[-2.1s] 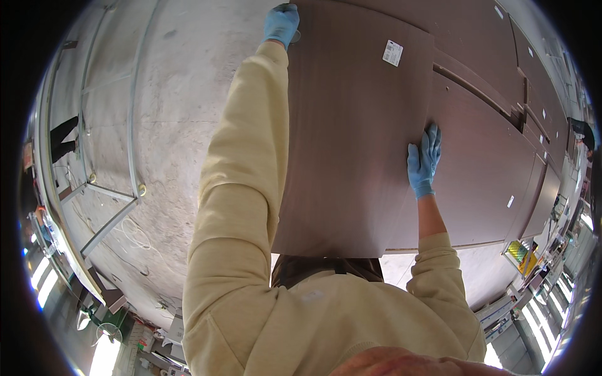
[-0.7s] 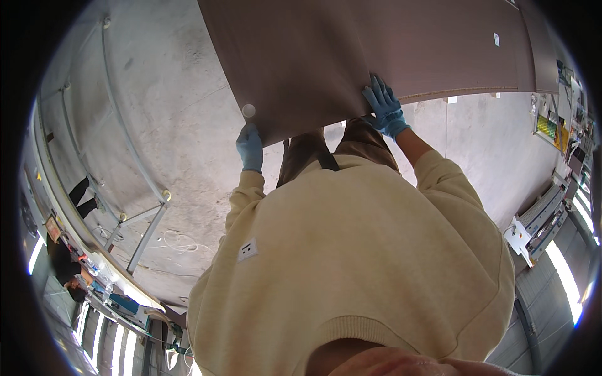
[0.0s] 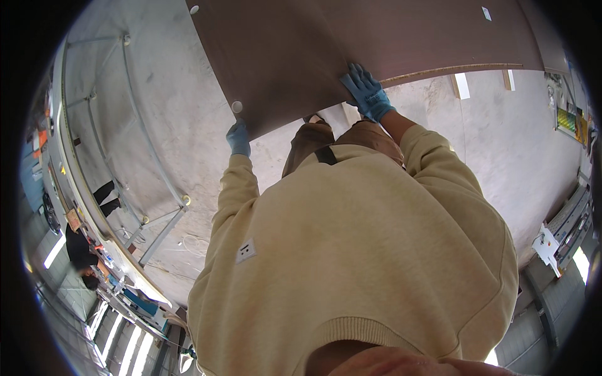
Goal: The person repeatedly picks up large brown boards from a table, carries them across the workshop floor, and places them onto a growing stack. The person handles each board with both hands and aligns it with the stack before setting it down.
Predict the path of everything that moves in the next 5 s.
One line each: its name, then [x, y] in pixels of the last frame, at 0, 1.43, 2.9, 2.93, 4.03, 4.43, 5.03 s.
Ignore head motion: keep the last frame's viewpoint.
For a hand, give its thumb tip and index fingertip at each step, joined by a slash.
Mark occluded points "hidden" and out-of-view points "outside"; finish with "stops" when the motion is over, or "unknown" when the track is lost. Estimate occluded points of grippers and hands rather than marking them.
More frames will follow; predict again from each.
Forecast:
left hand: [240, 118]/[245, 121] [417, 115]/[411, 117] [545, 98]/[544, 98] [548, 97]/[547, 97] unknown
right hand: [348, 99]/[343, 75] [459, 182]/[455, 181] [552, 154]/[548, 154] [552, 154]/[547, 154] [575, 86]/[572, 86] unknown

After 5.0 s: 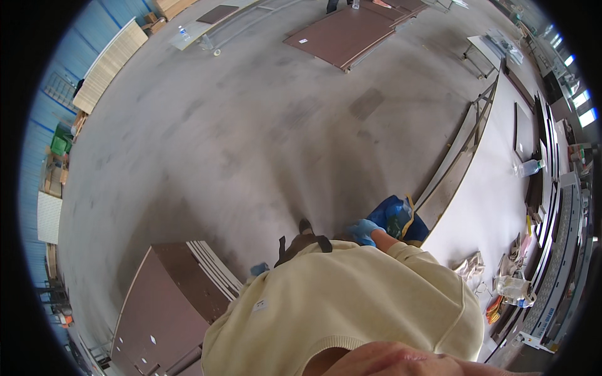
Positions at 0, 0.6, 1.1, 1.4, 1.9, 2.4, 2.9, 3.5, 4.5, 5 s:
left hand: [265, 261]/[267, 264] [288, 135]/[289, 138] [303, 93]/[304, 96] [316, 62]/[317, 65] [355, 66]/[360, 70] [353, 62]/[359, 67] [353, 68]/[357, 73] [353, 68]/[357, 76] [351, 73]/[358, 81] [358, 86]/[360, 94]
right hand: [350, 231]/[351, 228] [383, 158]/[383, 161] [377, 67]/[380, 72] [374, 51]/[375, 56] [360, 32]/[361, 35] [328, 22]/[325, 19] [325, 25]/[325, 23] [325, 24]/[330, 24] [331, 25]/[336, 26] [332, 23]/[336, 24]

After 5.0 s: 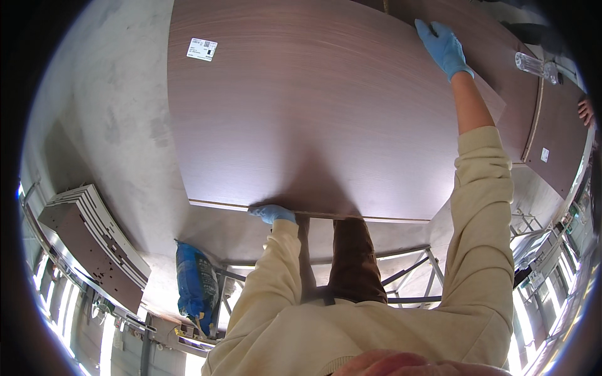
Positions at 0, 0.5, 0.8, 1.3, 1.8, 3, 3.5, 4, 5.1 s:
large brown board with white label: [320, 108] [315, 107] [284, 153] [158, 191] [60, 217] [33, 206] [44, 241] [70, 279] [84, 276]
left hand: [256, 210]/[257, 211] [248, 217]/[256, 213] [222, 255]/[244, 236] [176, 259]/[189, 241] [119, 261]/[119, 243] unknown
right hand: [418, 25]/[427, 36] [420, 24]/[432, 41] outside unknown

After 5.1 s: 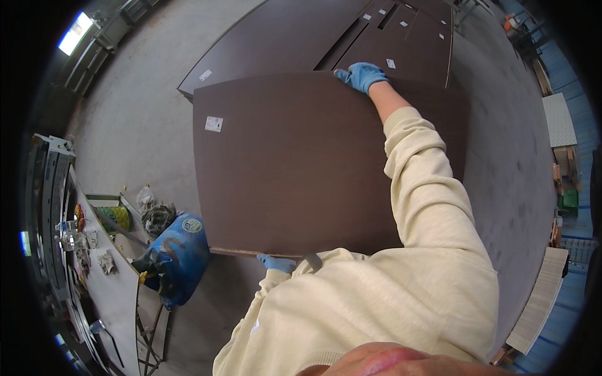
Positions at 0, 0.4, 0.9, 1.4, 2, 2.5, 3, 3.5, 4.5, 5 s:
large brown board with white label: [320, 160] [337, 165] [332, 157] [340, 166] [367, 138] [393, 150] [383, 164] [317, 148] [160, 102] [145, 73]
left hand: [259, 247]/[277, 234] [291, 255]/[310, 240] unknown
right hand: [336, 73]/[353, 76] [347, 82]/[355, 82] [342, 57]/[355, 55] [324, 53]/[330, 48] [354, 35]/[356, 33] [350, 57]/[341, 51] [346, 81]/[349, 74] [279, 55]/[293, 48] [135, 48]/[153, 38] [128, 34]/[140, 27]

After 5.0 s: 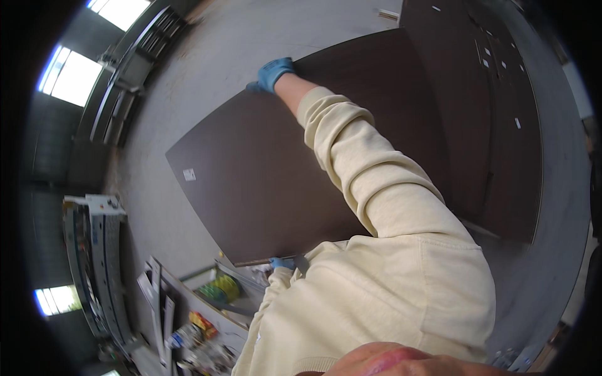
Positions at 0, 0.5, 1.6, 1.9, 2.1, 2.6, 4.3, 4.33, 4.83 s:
large brown board with white label: [301, 160] [262, 112] [289, 19] [311, 6] outside outside [429, 7] [429, 8] [436, 8]
left hand: [267, 250]/[283, 242] [225, 188]/[239, 185] [240, 50]/[250, 54] [262, 28]/[271, 31] [278, 12]/[287, 15] outside outside outside outside
right hand: [248, 87]/[266, 74] [235, 48]/[255, 42] outside outside outside outside [464, 22]/[463, 28] stops

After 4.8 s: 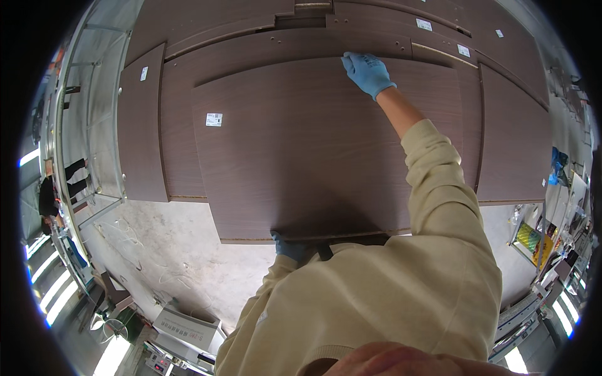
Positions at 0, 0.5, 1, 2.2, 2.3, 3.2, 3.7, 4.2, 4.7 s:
large brown board with white label: [325, 146] [327, 133] [337, 121] [356, 111] [358, 112] [361, 124] [364, 120] [362, 115] [363, 114]
left hand: [313, 241]/[307, 222] [273, 213]/[292, 207] [279, 206]/[295, 203] [289, 204]/[299, 202] [288, 203]/[299, 200] [289, 198]/[299, 195] [295, 197]/[303, 192] [296, 198]/[307, 196] [288, 202]/[294, 198]
right hand: [344, 59]/[349, 60] [328, 47]/[333, 22] [392, 104]/[403, 86] [410, 98]/[420, 83] [409, 98]/[420, 83] [441, 200]/[432, 201] [444, 200]/[433, 203] [444, 200]/[434, 204] [446, 202]/[438, 204]

